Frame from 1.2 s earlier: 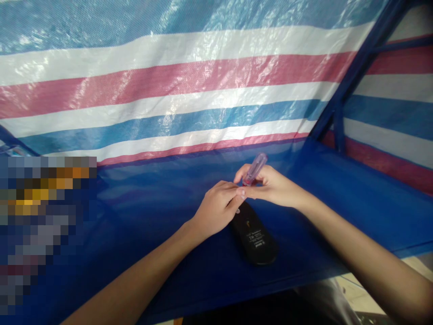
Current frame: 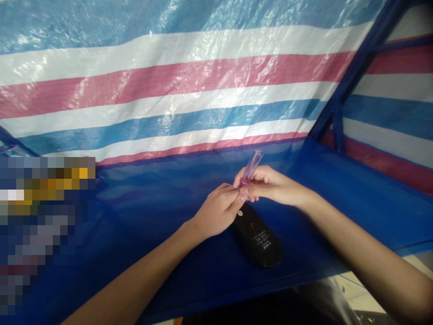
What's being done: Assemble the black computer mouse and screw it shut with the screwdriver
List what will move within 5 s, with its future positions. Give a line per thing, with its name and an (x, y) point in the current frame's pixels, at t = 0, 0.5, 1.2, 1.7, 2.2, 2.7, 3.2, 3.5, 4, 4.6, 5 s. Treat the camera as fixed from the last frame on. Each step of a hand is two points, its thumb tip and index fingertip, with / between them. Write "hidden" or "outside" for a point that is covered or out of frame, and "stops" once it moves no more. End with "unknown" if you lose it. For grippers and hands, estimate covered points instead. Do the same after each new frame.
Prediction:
black computer mouse: (256, 234) (255, 236) (256, 241) (257, 240) (264, 241) (264, 242) (266, 244) (266, 240) stops
screwdriver with clear purple handle: (249, 173) (240, 178) (248, 177) (248, 180) (250, 174) (253, 168) stops
left hand: (246, 195)/(255, 202) (247, 197)/(248, 208) (252, 206)/(253, 210) (248, 204)/(256, 211) (251, 205)/(259, 206) (252, 207)/(257, 210) (250, 212)/(257, 208) (249, 217)/(258, 202) (245, 224)/(257, 200) (247, 224)/(259, 197) (250, 238)/(261, 199)
right hand: (240, 190)/(236, 190) (234, 197)/(244, 196) (233, 199)/(247, 195) (239, 203)/(245, 201) (239, 191)/(246, 193) (240, 184)/(247, 187) stops

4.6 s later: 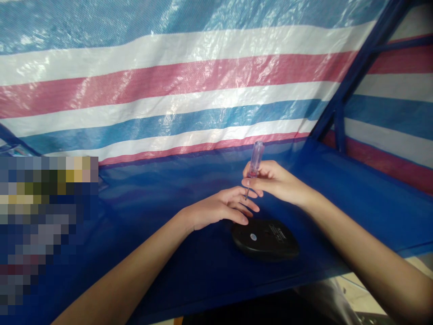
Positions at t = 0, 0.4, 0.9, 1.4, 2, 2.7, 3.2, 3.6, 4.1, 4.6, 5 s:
black computer mouse: (265, 238) (264, 238) (264, 238) (269, 246) (246, 218) (239, 207) (242, 213) (248, 218) (238, 208) stops
screwdriver with clear purple handle: (254, 167) (254, 167) (257, 164) (265, 155) (267, 156) (266, 158) (266, 158) (265, 159) (262, 164) (256, 168) (257, 167)
left hand: (248, 224)/(260, 198) (251, 238)/(262, 199) (260, 231)/(251, 185) (282, 274)/(273, 205) (256, 216)/(257, 192) (232, 202)/(254, 205) (230, 233)/(272, 222) (261, 242)/(260, 206) (243, 223)/(258, 199) (248, 222)/(255, 202) (248, 221)/(254, 202)
right hand: (242, 182)/(249, 186) (241, 183)/(249, 187) (244, 178)/(250, 182) (250, 169)/(255, 172) (248, 170)/(254, 173) (248, 170)/(254, 174) (248, 171)/(254, 174) (247, 170)/(254, 174) (245, 178)/(253, 182) stops

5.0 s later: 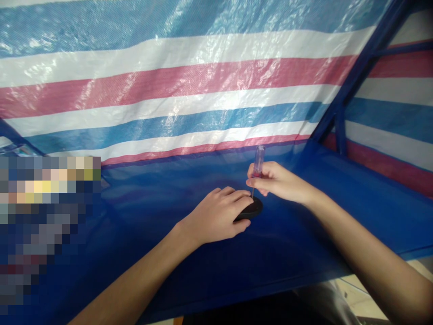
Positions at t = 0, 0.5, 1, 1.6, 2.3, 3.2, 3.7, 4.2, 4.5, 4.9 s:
screwdriver with clear purple handle: (258, 169) (262, 169) (266, 170) stops
right hand: (246, 182)/(252, 185) (252, 184)/(255, 187) (258, 187)/(255, 187) (259, 189)/(258, 189) (260, 188)/(258, 189) (259, 186)/(257, 186) (261, 187)/(259, 189) (260, 188)/(257, 188) (261, 187)/(259, 188) (263, 189)/(261, 191)

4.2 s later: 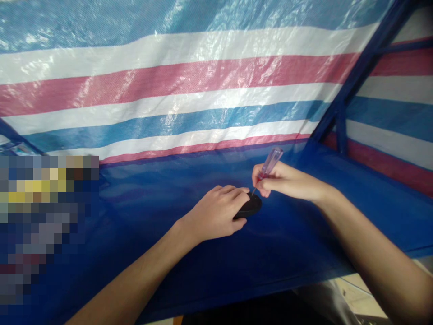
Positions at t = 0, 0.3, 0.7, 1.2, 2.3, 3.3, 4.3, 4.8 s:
screwdriver with clear purple handle: (267, 169) (269, 167) (269, 168) (264, 170) (263, 170) (262, 167) (263, 164) (257, 168)
left hand: (244, 220)/(251, 200) (244, 220)/(249, 204) (243, 220)/(254, 201) (246, 220)/(264, 203) (247, 219)/(261, 201) stops
right hand: (260, 187)/(258, 187) (262, 186)/(260, 187) (263, 188)/(262, 190) (259, 190)/(258, 193) (252, 189)/(255, 182) (252, 182)/(242, 160) (254, 175)/(253, 148) (249, 185)/(249, 175)

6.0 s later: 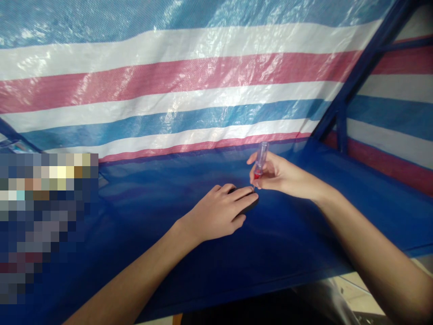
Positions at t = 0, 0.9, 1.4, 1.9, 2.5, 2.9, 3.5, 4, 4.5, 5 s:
right hand: (254, 184)/(250, 164) (254, 183)/(255, 171) (254, 182)/(256, 170) (253, 185)/(254, 174) (253, 187)/(255, 178) (254, 185)/(257, 175) (255, 181)/(258, 170) stops

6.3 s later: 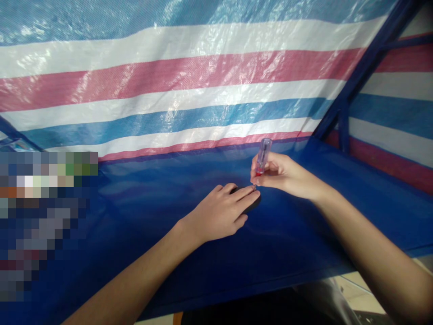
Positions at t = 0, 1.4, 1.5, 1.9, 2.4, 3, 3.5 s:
screwdriver with clear purple handle: (262, 162) (261, 162) (261, 162) (260, 165) (269, 168) (266, 168) (263, 163)
right hand: (253, 181)/(255, 171) (254, 182)/(256, 172) (253, 183)/(256, 172) (253, 184)/(256, 176) (257, 187)/(258, 186) (250, 187)/(261, 189) (254, 183)/(256, 172)

